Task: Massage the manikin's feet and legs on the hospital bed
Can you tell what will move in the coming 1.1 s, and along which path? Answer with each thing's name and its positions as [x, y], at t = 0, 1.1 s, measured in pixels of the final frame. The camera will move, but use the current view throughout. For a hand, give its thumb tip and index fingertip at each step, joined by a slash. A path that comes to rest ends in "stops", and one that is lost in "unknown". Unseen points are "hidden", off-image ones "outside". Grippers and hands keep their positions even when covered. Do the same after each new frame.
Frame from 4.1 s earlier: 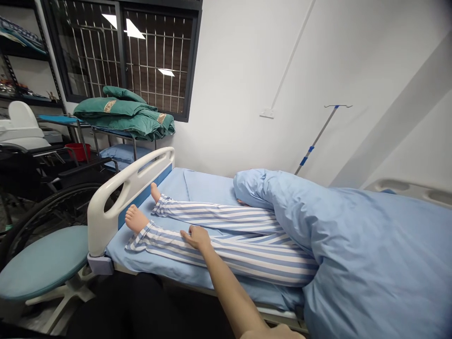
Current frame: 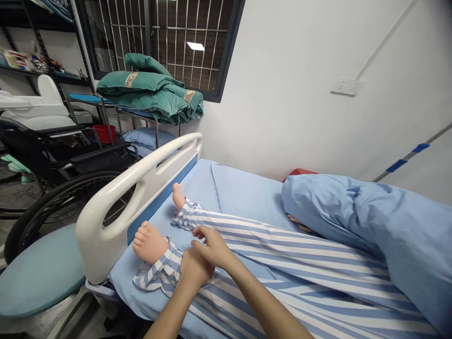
right hand: [196, 243]/[193, 237] [175, 213]/[183, 204]

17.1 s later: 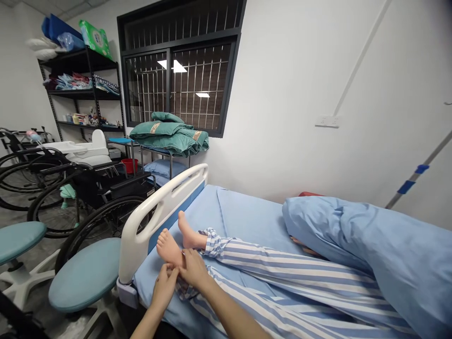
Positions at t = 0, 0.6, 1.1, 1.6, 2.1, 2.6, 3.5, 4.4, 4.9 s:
left hand: [179, 264]/[176, 264] [180, 216]/[180, 210] unknown
right hand: [181, 265]/[182, 254] [188, 239]/[191, 231] [188, 246]/[193, 232] stops

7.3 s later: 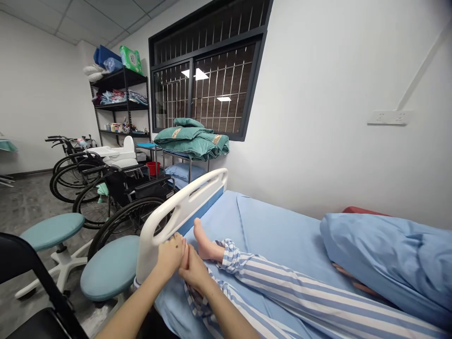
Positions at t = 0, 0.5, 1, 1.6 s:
left hand: [183, 241]/[178, 239] [188, 243]/[184, 245] [192, 238]/[189, 242] [182, 243]/[180, 234]

